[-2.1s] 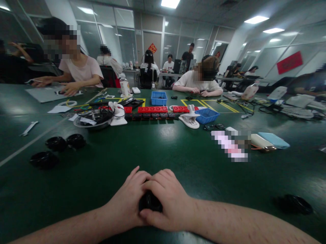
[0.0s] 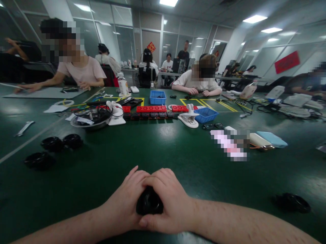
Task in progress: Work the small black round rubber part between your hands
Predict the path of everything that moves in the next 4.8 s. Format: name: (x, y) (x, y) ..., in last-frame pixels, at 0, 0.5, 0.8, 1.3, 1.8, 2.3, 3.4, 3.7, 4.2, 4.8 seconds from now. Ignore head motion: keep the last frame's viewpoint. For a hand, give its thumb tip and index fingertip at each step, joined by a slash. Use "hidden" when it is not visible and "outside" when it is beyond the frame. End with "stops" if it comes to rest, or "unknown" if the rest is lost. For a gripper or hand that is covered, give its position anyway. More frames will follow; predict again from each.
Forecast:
black round rubber ring: (150, 202) (145, 202) (149, 203) (150, 201) (150, 207) (149, 202) (149, 206) (148, 211) (149, 203) (150, 205)
left hand: (154, 217)/(155, 189) (148, 212)/(156, 196) (149, 223)/(158, 184) (147, 215)/(153, 193) (151, 225)/(160, 185) (147, 211)/(154, 194) (146, 216)/(156, 195) (145, 222)/(162, 189) (149, 214)/(156, 194) (152, 224)/(159, 185)
right hand: (138, 230)/(142, 188) (154, 225)/(138, 221) (146, 217)/(139, 195) (144, 212)/(141, 194) (146, 224)/(137, 203) (146, 212)/(141, 202) (147, 217)/(138, 204) (153, 226)/(138, 224) (141, 214)/(139, 197) (141, 225)/(138, 194)

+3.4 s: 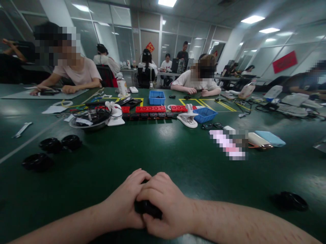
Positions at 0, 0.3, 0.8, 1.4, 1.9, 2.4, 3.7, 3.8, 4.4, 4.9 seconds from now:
left hand: (146, 216)/(156, 195) (145, 222)/(162, 189) (149, 214)/(155, 194) (152, 224)/(158, 186) (146, 213)/(156, 191) (153, 225)/(159, 185) (152, 218)/(155, 189) (150, 217)/(155, 192) (153, 222)/(158, 186) (146, 216)/(156, 197)
right hand: (147, 218)/(138, 204) (153, 227)/(137, 224) (141, 215)/(139, 197) (141, 225)/(137, 195) (149, 218)/(138, 205) (143, 226)/(137, 198) (137, 226)/(140, 195) (140, 221)/(139, 198) (141, 227)/(137, 196) (148, 217)/(137, 208)

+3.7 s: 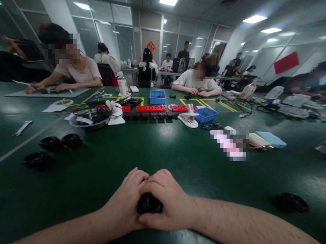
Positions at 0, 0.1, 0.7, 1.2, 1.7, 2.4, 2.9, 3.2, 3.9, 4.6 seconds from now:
black round rubber ring: (150, 203) (150, 204) (149, 206) (149, 207) (150, 209) (146, 206) (150, 204) (150, 203) (145, 206) (162, 166)
black round base piece: (148, 206) (147, 206) (146, 211) (144, 209) (146, 214) (148, 211) (150, 208) (151, 205) (150, 202) (150, 200)
left hand: (151, 217)/(155, 189) (150, 217)/(155, 192) (153, 221)/(158, 186) (146, 216)/(156, 197) (151, 227)/(161, 185) (145, 215)/(156, 200) (152, 219)/(155, 185) (152, 219)/(155, 184) (145, 218)/(158, 202) (144, 214)/(156, 195)
right hand: (137, 226)/(140, 195) (139, 221)/(139, 198) (141, 228)/(137, 196) (148, 217)/(137, 208) (147, 223)/(136, 205) (156, 224)/(139, 218) (141, 225)/(141, 190) (133, 229)/(141, 188) (154, 232)/(140, 230) (159, 178)/(158, 170)

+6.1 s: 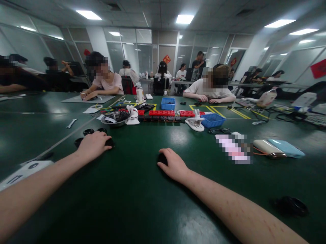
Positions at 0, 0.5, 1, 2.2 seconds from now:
black round rubber ring: (162, 160) (163, 160) (164, 160) (157, 151)
black round base piece: (106, 142) (96, 142) hidden (96, 143)
left hand: (112, 144)/(112, 139) (98, 142)/(98, 139) (112, 142)/(101, 141) (156, 155)/(157, 149)
right hand: (158, 159)/(158, 153) (158, 160)/(159, 154) (158, 160)/(159, 153) (154, 164)/(160, 146)

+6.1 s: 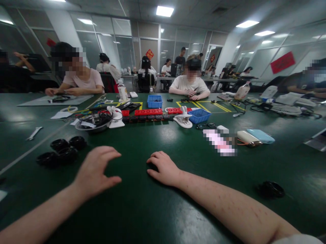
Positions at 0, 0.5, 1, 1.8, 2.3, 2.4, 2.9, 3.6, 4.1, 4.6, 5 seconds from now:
black round rubber part: (271, 190) (271, 190) (271, 190) (193, 155) (150, 151) (143, 160) (141, 176) (144, 177) (140, 184) (141, 184) (141, 181)
right hand: (147, 171)/(148, 163) (151, 163)/(150, 153) (259, 149)/(264, 144) (189, 151)/(190, 146) (146, 145)/(147, 139) (139, 152)/(139, 145) (140, 177)/(129, 165) (140, 184)/(146, 174) (137, 207)/(140, 197) unknown

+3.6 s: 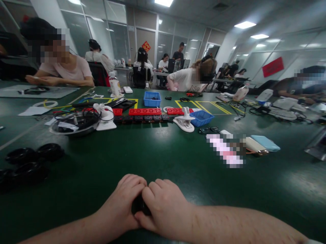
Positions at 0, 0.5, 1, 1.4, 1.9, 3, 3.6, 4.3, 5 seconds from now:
black round rubber part: (141, 205) (135, 216) (137, 216) (137, 212) (137, 207) (144, 214) (137, 215) (143, 213) (144, 215)
left hand: (142, 212)/(147, 199) (138, 239)/(154, 221) (140, 241)/(156, 228) (145, 237)/(156, 214) (144, 219)/(150, 204) (147, 230)/(150, 204) (138, 243)/(157, 208) (140, 225)/(149, 203) (141, 242)/(153, 195)
right hand: (135, 216)/(143, 199) outside/(135, 240) unknown

